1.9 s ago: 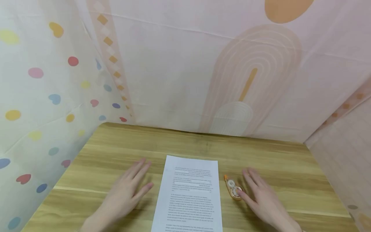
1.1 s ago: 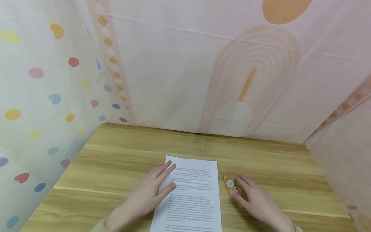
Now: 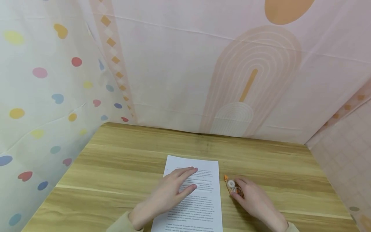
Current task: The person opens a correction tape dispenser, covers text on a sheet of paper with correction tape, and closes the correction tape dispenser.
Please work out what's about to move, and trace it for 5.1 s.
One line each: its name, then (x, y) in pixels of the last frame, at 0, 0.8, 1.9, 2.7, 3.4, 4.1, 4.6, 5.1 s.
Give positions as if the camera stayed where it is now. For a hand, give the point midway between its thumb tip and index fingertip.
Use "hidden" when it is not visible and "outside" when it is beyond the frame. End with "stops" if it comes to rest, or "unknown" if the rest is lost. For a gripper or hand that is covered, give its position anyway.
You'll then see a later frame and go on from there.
orange and clear correction tape dispenser: (234, 188) (231, 187) (214, 175) (209, 174) stops
left hand: (188, 176) (200, 178) (195, 169) (191, 169) (188, 168) (187, 167) (189, 171) (190, 173)
right hand: (223, 186) (219, 186) (205, 174) (200, 172) stops

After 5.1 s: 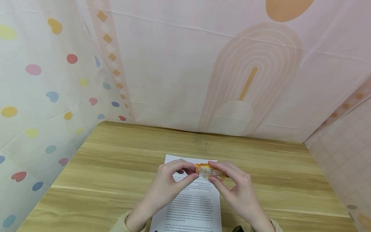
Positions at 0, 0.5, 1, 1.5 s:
left hand: (190, 172) (189, 172) (190, 171) (184, 163)

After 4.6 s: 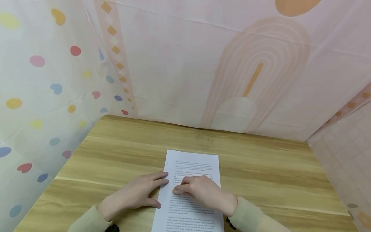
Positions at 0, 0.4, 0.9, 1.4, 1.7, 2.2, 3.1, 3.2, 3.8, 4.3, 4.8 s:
right hand: (170, 192) (169, 193) (169, 192) (170, 193) (171, 193) (171, 193) (176, 193) (176, 193) (176, 193) (177, 193) (179, 193)

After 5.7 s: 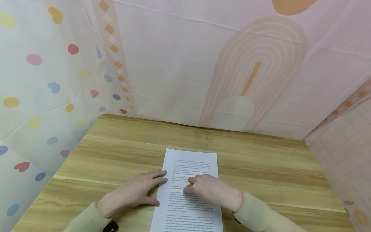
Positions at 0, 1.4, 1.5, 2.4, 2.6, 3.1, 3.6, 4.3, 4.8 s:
orange and clear correction tape dispenser: (192, 186) (200, 187) (201, 187) (203, 186) (203, 189) (207, 177) (209, 175) (210, 175) (206, 173)
right hand: (183, 191) (190, 192) (190, 192) (188, 193) (189, 191) (195, 175) (197, 173) (200, 172) (196, 170)

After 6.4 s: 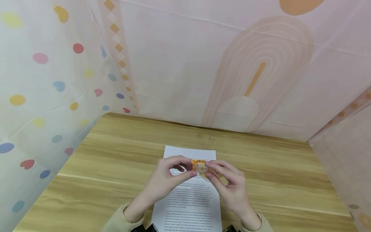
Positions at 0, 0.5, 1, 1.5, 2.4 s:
left hand: (188, 169) (187, 168) (184, 164) stops

